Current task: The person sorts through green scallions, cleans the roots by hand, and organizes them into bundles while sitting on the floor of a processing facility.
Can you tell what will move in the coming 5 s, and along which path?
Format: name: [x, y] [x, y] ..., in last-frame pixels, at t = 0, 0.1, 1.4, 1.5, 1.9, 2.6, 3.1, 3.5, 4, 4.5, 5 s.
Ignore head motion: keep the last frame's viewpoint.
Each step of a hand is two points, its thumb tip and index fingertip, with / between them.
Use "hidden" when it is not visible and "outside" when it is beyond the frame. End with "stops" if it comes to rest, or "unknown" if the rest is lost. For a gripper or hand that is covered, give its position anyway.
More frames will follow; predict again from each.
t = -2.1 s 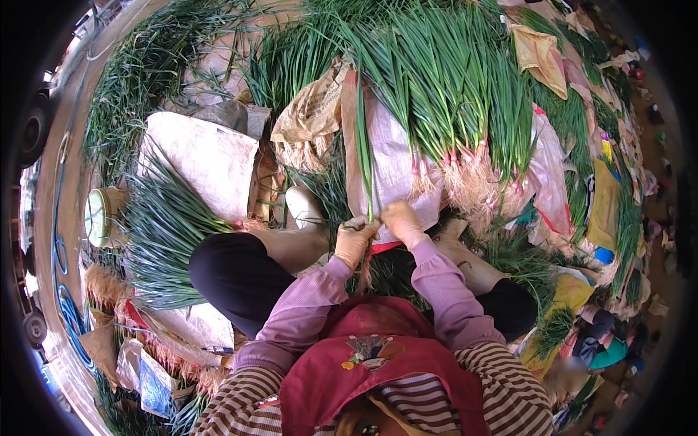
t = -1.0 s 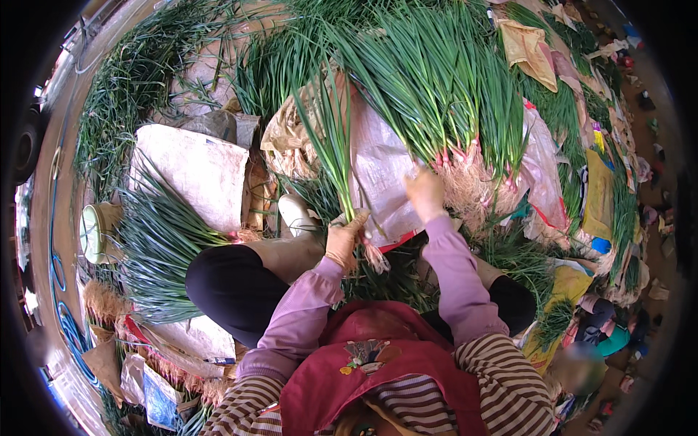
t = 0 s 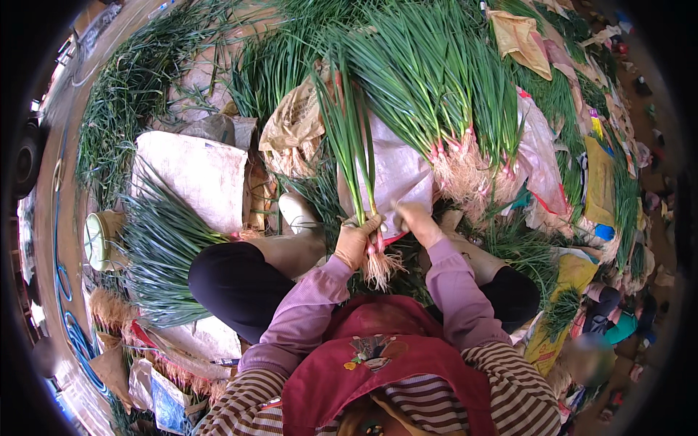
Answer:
bunch of green scallions: [359, 180] [363, 178] [359, 174] [357, 176] [351, 170] [358, 175] [357, 172] [356, 165] [358, 175] [354, 171] [349, 177]
left hand: [381, 218]/[384, 224] [383, 221]/[387, 225] [381, 214]/[382, 216] [381, 220]/[383, 221] [386, 217]/[385, 221] [385, 214]/[386, 215] [386, 210]/[383, 215] [385, 209]/[383, 208] [382, 215]/[382, 225] [383, 216]/[380, 210] [376, 211]/[378, 214]
right hand: [394, 209]/[399, 223] [392, 190]/[395, 209] [391, 191]/[388, 200] [385, 187]/[381, 199] [413, 219]/[417, 217] [396, 205]/[393, 213] [403, 217]/[407, 216] [438, 132]/[441, 135] [386, 203]/[388, 207] [420, 152]/[427, 151] [389, 199]/[393, 204]

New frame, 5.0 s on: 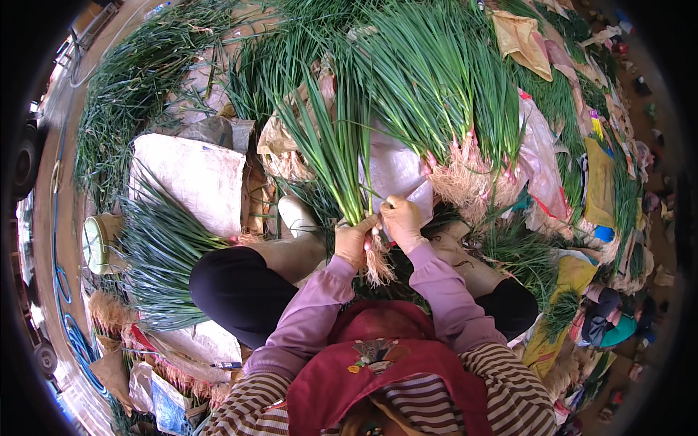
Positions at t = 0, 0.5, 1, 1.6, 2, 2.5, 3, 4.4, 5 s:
bunch of green scallions: [347, 183] [348, 175] [352, 181] [351, 184] [344, 181] [355, 183] [358, 176] [376, 176] [377, 178]
left hand: [375, 217]/[377, 220] [376, 213]/[375, 210] [382, 219]/[379, 223] [380, 230]/[385, 229] [371, 230]/[375, 226] [383, 222]/[385, 222] [386, 226]/[386, 226] [399, 229]/[402, 232] [403, 230]/[406, 230]
right hand: [388, 204]/[392, 209] [418, 151]/[427, 156] [379, 207]/[379, 214] [391, 166]/[389, 172] [416, 204]/[422, 208] [386, 194]/[387, 199] [408, 215]/[410, 212] [467, 132]/[473, 135] [410, 207]/[415, 211]

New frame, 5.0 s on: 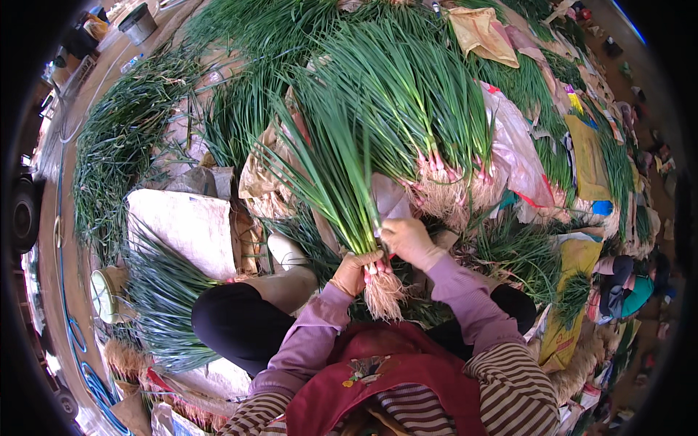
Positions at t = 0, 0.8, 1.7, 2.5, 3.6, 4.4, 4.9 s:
bunch of green scallions: [346, 207] [342, 212] [339, 220] [342, 217] [318, 215] [342, 219] [343, 219]
left hand: [378, 252]/[383, 252] [377, 254]/[381, 247] [356, 261]/[367, 252] [365, 254]/[371, 263] [325, 266]/[334, 260] [362, 254]/[366, 265] [367, 256]/[373, 264]
right hand: [383, 229]/[389, 232] [438, 133]/[445, 138] [372, 226]/[371, 220] [389, 239]/[387, 235] [349, 246]/[351, 246] [397, 238]/[396, 249] [386, 234]/[385, 241]

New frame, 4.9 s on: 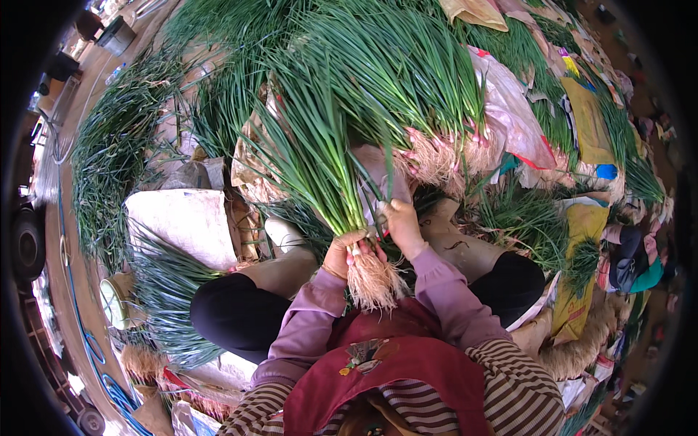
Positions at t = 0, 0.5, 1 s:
left hand: [362, 231]/[369, 238] [358, 231]/[367, 223] [355, 229]/[361, 238]
right hand: [382, 206]/[382, 214] [430, 156]/[435, 154] [371, 207]/[372, 214]

